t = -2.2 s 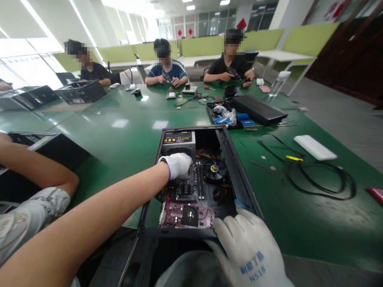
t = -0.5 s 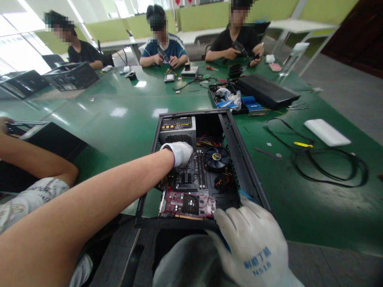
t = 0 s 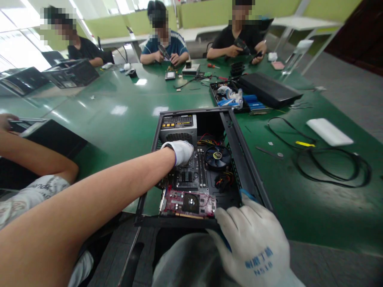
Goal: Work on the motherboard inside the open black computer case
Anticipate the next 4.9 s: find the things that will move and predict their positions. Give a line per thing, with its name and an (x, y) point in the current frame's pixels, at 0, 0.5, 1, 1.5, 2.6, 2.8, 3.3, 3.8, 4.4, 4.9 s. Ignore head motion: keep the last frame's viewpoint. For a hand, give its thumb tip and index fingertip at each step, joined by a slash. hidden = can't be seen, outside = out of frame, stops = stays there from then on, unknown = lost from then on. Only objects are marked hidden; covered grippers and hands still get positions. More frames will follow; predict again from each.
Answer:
open black computer case: (199, 170) (198, 170) (198, 171) (195, 142) (189, 98) (191, 110) (197, 159) (203, 171) stops
left hand: (182, 164)/(187, 156) (183, 167)/(188, 158) (186, 170)/(188, 159) (191, 128)/(186, 125) (163, 118)/(160, 115) (167, 111)/(164, 101) (193, 152)/(191, 143) (191, 164)/(192, 156) (188, 166)/(191, 158) (186, 164)/(190, 157)
right hand: (215, 226)/(215, 215) (215, 225)/(216, 215) (214, 225)/(216, 216) (203, 174)/(214, 170) (193, 109)/(197, 102) (193, 127)/(200, 120) (211, 205)/(216, 200) (222, 226)/(222, 221) (222, 226)/(221, 219) (222, 226)/(220, 218)

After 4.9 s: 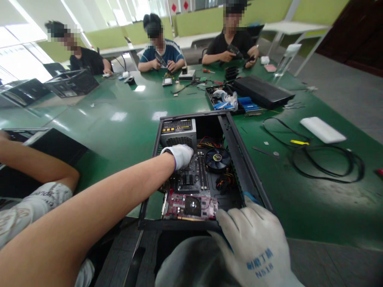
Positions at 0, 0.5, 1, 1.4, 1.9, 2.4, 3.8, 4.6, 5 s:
open black computer case: (199, 172) (200, 172) (200, 172) (200, 172) (199, 173) (199, 172) (182, 100) (195, 166) (200, 179)
left hand: (184, 166)/(189, 159) (185, 166)/(188, 160) (186, 165)/(189, 159) (184, 168)/(188, 161) (185, 171)/(188, 162) (195, 165)/(195, 151) (154, 134)/(152, 141) (189, 156)/(191, 149) (188, 170)/(192, 163)
right hand: (219, 225)/(217, 217) (219, 226)/(217, 216) (218, 226)/(216, 216) (218, 226)/(217, 217) (218, 226)/(216, 217) (213, 224)/(217, 215) (189, 108)/(192, 101) (214, 213)/(216, 207) (222, 239)/(220, 226)

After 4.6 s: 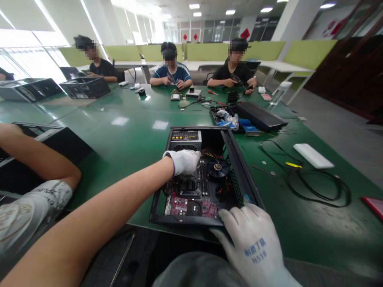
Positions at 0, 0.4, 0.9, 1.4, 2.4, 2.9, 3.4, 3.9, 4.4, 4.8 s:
open black computer case: (202, 176) (206, 189) stops
left hand: (194, 167)/(196, 161) (193, 180)/(196, 174) (188, 184)/(197, 172) (191, 180)/(193, 175) (188, 182)/(192, 176) (188, 181)/(191, 175) (188, 181)/(191, 174) (188, 182)/(191, 176) (190, 188)/(192, 178) (202, 175)/(197, 165)
right hand: (219, 223)/(221, 218) (228, 248)/(225, 236) (229, 246)/(224, 234) (229, 247)/(224, 234) (230, 246)/(225, 235) (229, 246)/(224, 234) stops

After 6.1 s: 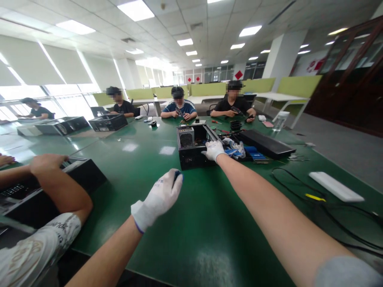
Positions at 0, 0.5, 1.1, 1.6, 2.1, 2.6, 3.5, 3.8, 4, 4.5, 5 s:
open black computer case: (202, 152) (205, 165) (220, 224) stops
left hand: (181, 177)/(182, 177) (183, 169)/(180, 165) (207, 207)/(206, 198) (203, 213)/(204, 203) (203, 212)/(204, 204) (201, 211)/(203, 203) (201, 213)/(203, 204) (201, 212)/(203, 204) (201, 213)/(203, 204) (202, 220)/(204, 208) (216, 203)/(213, 193)

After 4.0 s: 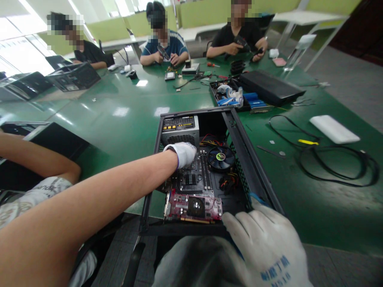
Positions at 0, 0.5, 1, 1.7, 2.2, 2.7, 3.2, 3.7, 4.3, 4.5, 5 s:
open black computer case: (204, 171) (204, 172) (203, 172) (189, 101) (187, 94) (191, 121) (202, 171) (206, 177) stops
left hand: (187, 166)/(190, 158) (188, 171)/(191, 161) (201, 155)/(199, 147) (175, 130)/(172, 138) (162, 146)/(161, 153) (163, 124)/(163, 126) (194, 156)/(194, 149) (190, 168)/(195, 157) stops
right hand: (226, 230)/(223, 217) (225, 230)/(223, 218) (225, 225)/(223, 217) (196, 112)/(200, 104) (193, 101)/(196, 94) (197, 141)/(204, 135) (224, 223)/(225, 218) (233, 241)/(229, 229) (235, 241)/(229, 227) (233, 239)/(228, 225) (231, 241)/(228, 228)

